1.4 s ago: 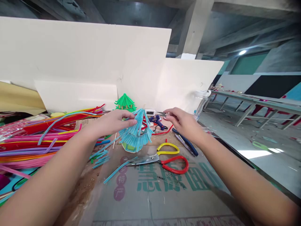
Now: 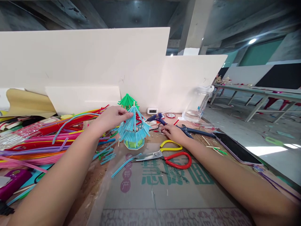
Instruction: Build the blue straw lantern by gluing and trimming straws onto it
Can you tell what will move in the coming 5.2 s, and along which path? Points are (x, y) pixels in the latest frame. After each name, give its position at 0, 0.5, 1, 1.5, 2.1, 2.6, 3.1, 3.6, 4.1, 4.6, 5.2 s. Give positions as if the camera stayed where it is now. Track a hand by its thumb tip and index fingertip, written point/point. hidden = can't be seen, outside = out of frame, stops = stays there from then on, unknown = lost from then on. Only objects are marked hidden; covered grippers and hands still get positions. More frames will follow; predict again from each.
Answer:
blue straw piece: (121, 167) (121, 167) (128, 162) (119, 169) (126, 149) (131, 148) (143, 156) (140, 160) (139, 157) (138, 159) (155, 139)
left hand: (133, 115)/(127, 121) (118, 125)/(110, 133) (126, 163)/(126, 164) (120, 164)/(119, 167) (133, 144)/(131, 148) (136, 148)/(137, 153) (132, 141)/(134, 140) (128, 136)/(125, 146) (124, 132)/(121, 135) (129, 137)/(124, 141) (133, 107)/(129, 113)
right hand: (163, 131)/(161, 131) (164, 130)/(160, 129) (160, 138)/(158, 135) (160, 146)/(163, 147) (131, 131)/(131, 137) (133, 138)/(134, 142) (133, 142)/(136, 148) (130, 148)/(133, 153) (130, 147)/(135, 151) (131, 148)/(133, 150) (147, 121)/(149, 124)

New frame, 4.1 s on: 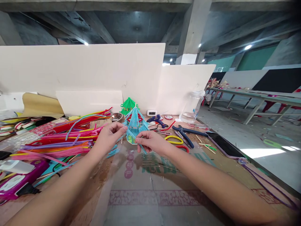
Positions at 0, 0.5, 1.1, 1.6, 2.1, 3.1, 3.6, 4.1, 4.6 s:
blue straw lantern: (135, 124) (135, 124) (135, 124) (135, 124) (137, 117) (135, 121) (137, 123) (134, 126) (139, 124)
blue straw piece: (140, 145) (139, 146) (152, 129) (140, 108) (159, 139) (157, 137) (160, 132) (157, 136) (159, 126)
left hand: (128, 128)/(126, 131) (132, 132)/(128, 136) (135, 108)/(132, 113) (129, 94)/(128, 97) (137, 100)/(135, 100) (139, 106)/(136, 112) (142, 106)/(136, 112) (139, 110)/(131, 116) (142, 111)/(137, 112)
right hand: (133, 139)/(137, 143) (133, 140)/(135, 143) (147, 119)/(148, 121) (136, 107)/(138, 110) (155, 138)/(157, 141) (158, 139)/(158, 142) (161, 134)/(161, 137) (161, 138)/(161, 141) (156, 121)/(156, 125)

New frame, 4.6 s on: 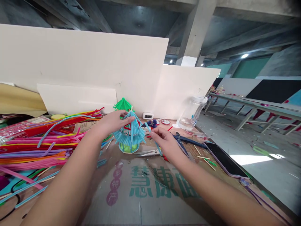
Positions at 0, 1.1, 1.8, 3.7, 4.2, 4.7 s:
blue straw piece: (154, 139) (148, 144) (160, 129) hidden hidden outside
left hand: (135, 118)/(129, 118) (137, 118)/(129, 126) (136, 118)/(129, 123) (257, 210)/(214, 175) (235, 199)/(245, 198) (172, 169)/(168, 175)
right hand: (150, 131)/(151, 135) (143, 136)/(145, 139) (156, 122)/(155, 127) unknown

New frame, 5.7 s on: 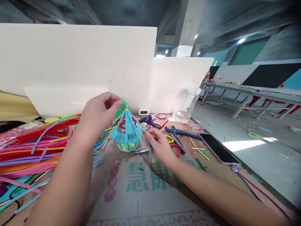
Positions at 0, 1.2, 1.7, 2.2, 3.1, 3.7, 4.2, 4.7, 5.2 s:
blue straw piece: (148, 141) (144, 151) (143, 151) (142, 152) (145, 151) (143, 153) (136, 132) (138, 147) (137, 151)
left hand: (124, 103)/(122, 107) (137, 115)/(129, 120) (137, 115)/(129, 120) (136, 113)/(129, 114) (126, 119)/(121, 114) (129, 123)/(128, 125) (124, 121)/(121, 127) (129, 123)/(127, 129) (130, 124)/(128, 131)
right hand: (145, 132)/(146, 136) (138, 138)/(140, 142) (138, 136)/(140, 142) (139, 138)/(140, 142) (139, 142)/(141, 146) (138, 141)/(139, 146) (134, 129)/(135, 134) (135, 136)/(136, 140) (134, 136)/(135, 141)

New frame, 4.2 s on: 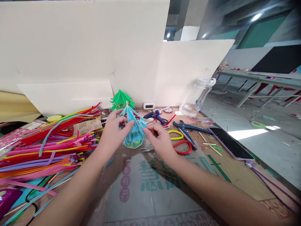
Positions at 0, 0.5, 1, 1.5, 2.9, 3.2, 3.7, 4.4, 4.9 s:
blue straw piece: (146, 131) (149, 146) (149, 151) (147, 152) (144, 161) (141, 173) stops
dark blue glue gun: (155, 116) (155, 116) (155, 116) (155, 116) (155, 116) (155, 116) (155, 115) (165, 109) (170, 111)
small white paper square: hidden (150, 119) (150, 119) (150, 119) (150, 119) (150, 119) (150, 119) (154, 111) (150, 112)
left hand: (134, 121)/(130, 128) (140, 124)/(137, 129) (142, 125)/(139, 131) (142, 125)/(139, 133) (140, 123)/(140, 127) (140, 125)/(139, 126) (137, 125)/(138, 128) (136, 124)/(137, 130) (135, 121)/(133, 125)
right hand: (145, 130)/(146, 134) (147, 137)/(148, 141) (146, 137)/(147, 142) (145, 138)/(146, 142) (141, 147)/(141, 150) (143, 153)/(146, 157) (160, 122)/(162, 115) (161, 114)/(161, 115) (163, 118)/(161, 119)

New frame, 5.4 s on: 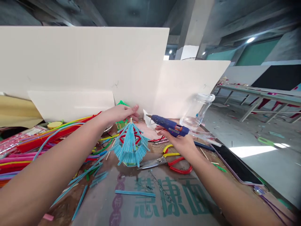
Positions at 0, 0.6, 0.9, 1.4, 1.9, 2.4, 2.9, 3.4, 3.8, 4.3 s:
dark blue glue gun: (170, 126) (188, 115) (182, 118) (169, 132) (162, 142) (159, 145) (160, 145) (162, 144) (162, 145) (160, 149)
small white paper square: (149, 119) (144, 132) stops
left hand: (141, 106)/(139, 119) (142, 122)/(137, 124) (140, 118)/(139, 119) (123, 125)/(119, 127) (135, 135)/(130, 139) (134, 135)/(133, 140) (135, 135)/(132, 140) stops
right hand: (161, 130)/(158, 128) (177, 119)/(175, 117) (172, 122)/(169, 122) (163, 140)/(158, 140) (157, 151)/(154, 150) (154, 154)/(159, 151) (155, 155)/(164, 151) (156, 155)/(165, 151) (156, 155)/(163, 151) (155, 159)/(162, 151)

